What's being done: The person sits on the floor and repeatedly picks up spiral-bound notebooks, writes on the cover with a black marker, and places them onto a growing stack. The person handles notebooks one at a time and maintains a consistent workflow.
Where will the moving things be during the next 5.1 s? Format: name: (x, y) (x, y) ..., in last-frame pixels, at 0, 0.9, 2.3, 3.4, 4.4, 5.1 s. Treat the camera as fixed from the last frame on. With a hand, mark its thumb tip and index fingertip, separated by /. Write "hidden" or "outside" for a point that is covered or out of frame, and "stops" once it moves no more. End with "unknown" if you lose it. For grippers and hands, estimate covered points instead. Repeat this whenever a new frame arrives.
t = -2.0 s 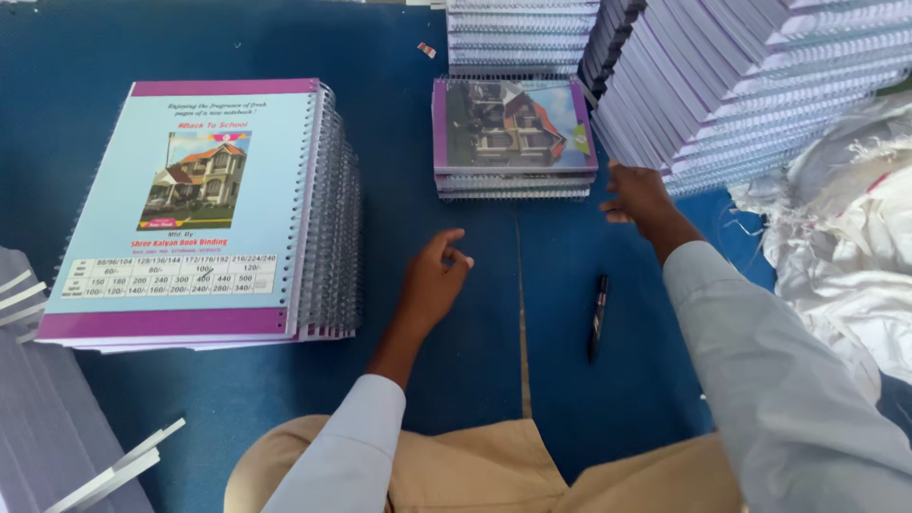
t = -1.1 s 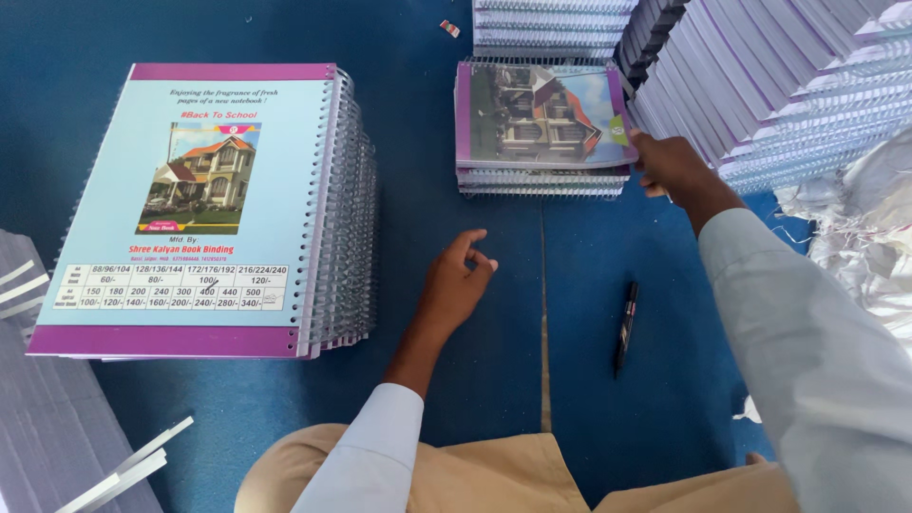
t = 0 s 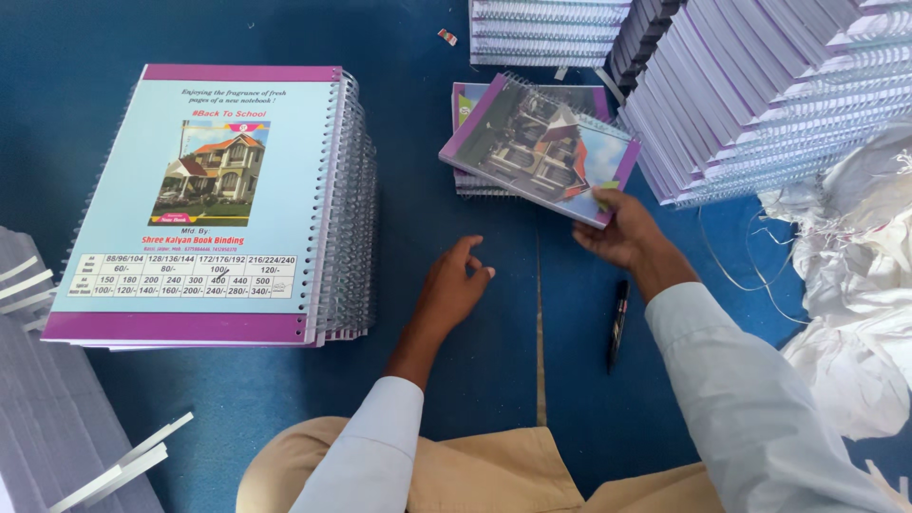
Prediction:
spiral notebook with house cover: (540, 148) (552, 200) (520, 265) (483, 298) (478, 300) (472, 302)
black marker: (617, 323) (617, 323) (617, 323) hidden (615, 299) (561, 355)
left hand: (491, 271)/(479, 238) (517, 273)/(508, 216) (478, 272)/(468, 245) (451, 281)/(449, 272) (449, 296)/(444, 277) (448, 301)/(443, 277)
right hand: (596, 191)/(587, 198) (621, 217)/(603, 231) (575, 297)/(570, 263) (546, 313)/(569, 271) (597, 304)/(596, 308) (525, 350)/(518, 339)

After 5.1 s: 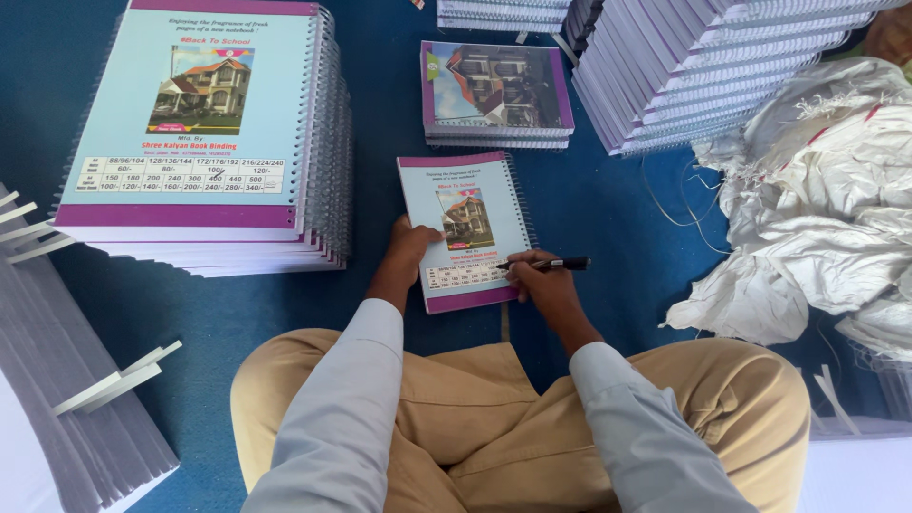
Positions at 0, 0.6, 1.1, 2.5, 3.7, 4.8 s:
spiral notebook with house cover: (465, 231) (464, 230) (464, 230) (467, 230) (482, 218) (533, 205)
black marker: (547, 264) (539, 267) (538, 267) (581, 235) (565, 271) (565, 271)
left hand: (443, 232)/(436, 215) (441, 233)/(431, 216) (441, 235)/(431, 217) (440, 236)/(431, 215) (458, 223)/(433, 187) (534, 176)/(560, 114)
right hand: (515, 266)/(508, 259) (507, 273)/(503, 267) (505, 274)/(501, 266) (562, 236)/(578, 266) (565, 221)/(574, 214) (559, 213)/(554, 167)

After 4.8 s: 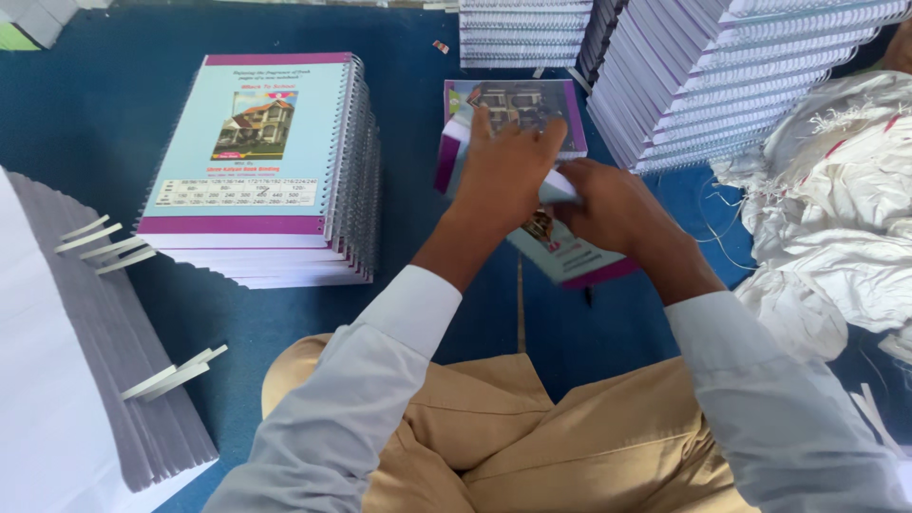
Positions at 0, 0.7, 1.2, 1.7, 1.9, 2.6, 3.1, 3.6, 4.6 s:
spiral notebook with house cover: (534, 207) (546, 110) (364, 69) (245, 126) (238, 136) (236, 144) (242, 147) (241, 146) (233, 142)
left hand: (534, 182)/(553, 126) (422, 105)/(446, 114) (234, 37)/(262, 51) (136, 106)/(153, 116) (141, 118)/(152, 125) (156, 132)/(155, 127) (161, 133)/(154, 128) (156, 137)/(134, 125) (477, 179)/(478, 159)
right hand: (557, 212)/(552, 172) (602, 114)/(601, 92) (408, 62)/(412, 58) (278, 133)/(300, 119) (269, 147)/(292, 139) (282, 157)/(313, 144) (300, 149)/(337, 121) (298, 141)/(329, 117) (509, 196)/(526, 184)

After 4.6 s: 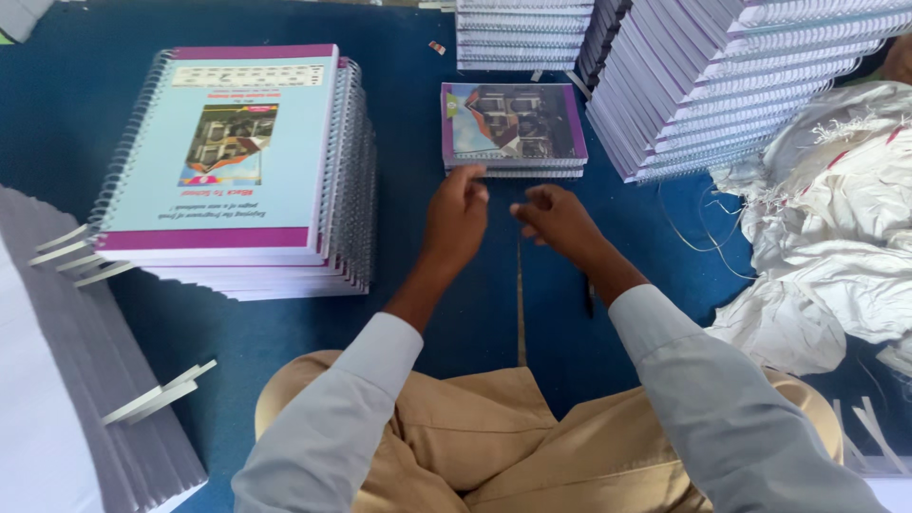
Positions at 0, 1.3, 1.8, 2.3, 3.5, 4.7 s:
spiral notebook with house cover: (513, 123) (509, 111) (510, 111) (511, 116) (496, 249) (494, 261)
black marker: (590, 296) (590, 296) (590, 296) (590, 296) (590, 296) (595, 254)
left hand: (482, 191)/(483, 170) (472, 198)/(466, 185) (470, 201)/(467, 190) (472, 210)/(468, 202) (462, 246)/(448, 236) (467, 278)/(446, 262)
right hand: (514, 207)/(530, 194) (517, 171)/(510, 138) (517, 144)/(512, 130) (533, 118)/(535, 92) (548, 241)/(552, 224) (592, 272)/(598, 283)

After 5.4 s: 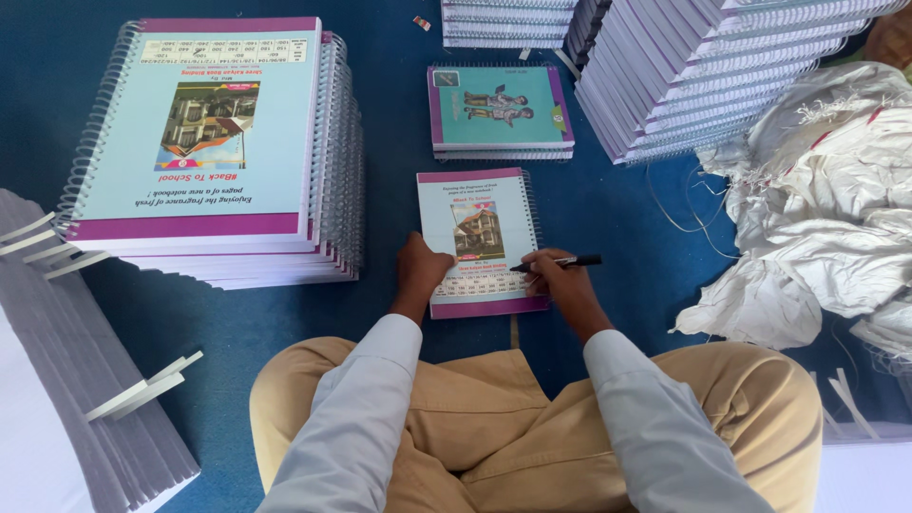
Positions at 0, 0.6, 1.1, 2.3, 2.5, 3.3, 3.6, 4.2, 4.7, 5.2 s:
spiral notebook with house cover: (480, 241) (479, 241) (479, 241) (481, 241) (481, 241) (492, 230) (496, 217) (508, 143) (320, 86) (198, 113)
black marker: (560, 262) (543, 276) (543, 275) (585, 241) (585, 245) (570, 277) stops
left hand: (452, 259)/(428, 245) (453, 260)/(427, 245) (454, 261)/(426, 245) (453, 261)/(425, 244) (453, 257)/(427, 243) (459, 227)/(449, 210) (471, 217)/(462, 196) (458, 143)/(450, 123) (246, 77)/(244, 58) (133, 88)/(123, 100)
right hand: (538, 261)/(526, 260) (515, 282)/(513, 278) (515, 280)/(512, 278) (570, 244)/(586, 273) (569, 253)/(590, 280) (542, 237)/(547, 252) (543, 232)/(542, 253) (588, 175)/(573, 169) (431, 106)/(429, 100) (298, 125)/(313, 122)

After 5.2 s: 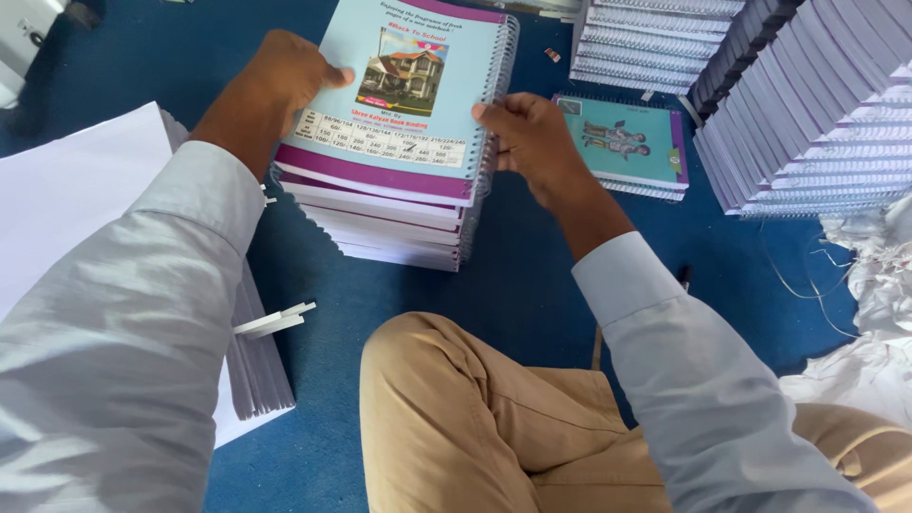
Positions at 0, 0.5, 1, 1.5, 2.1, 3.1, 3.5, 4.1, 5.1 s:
teal spiral notebook with cartoon figures: (618, 141) (618, 141) (618, 141) (618, 141) (618, 141) (618, 141) (618, 141) (618, 141) (641, 113)
left hand: (351, 64)/(336, 73) (347, 82)/(324, 80) (344, 91)/(319, 83) (352, 99)/(326, 101) (456, 58)/(441, 21) (571, 234)/(568, 224) (561, 232)/(556, 227) (544, 191)/(546, 187) (553, 164)/(553, 150)
right hand: (479, 108)/(483, 110) (465, 120)/(472, 132) (467, 114)/(482, 135) (468, 115)/(487, 118) (561, 111)/(561, 124) (675, 275)/(700, 305) (683, 279)/(695, 297) (692, 214)/(708, 232) (694, 154)/(689, 176)

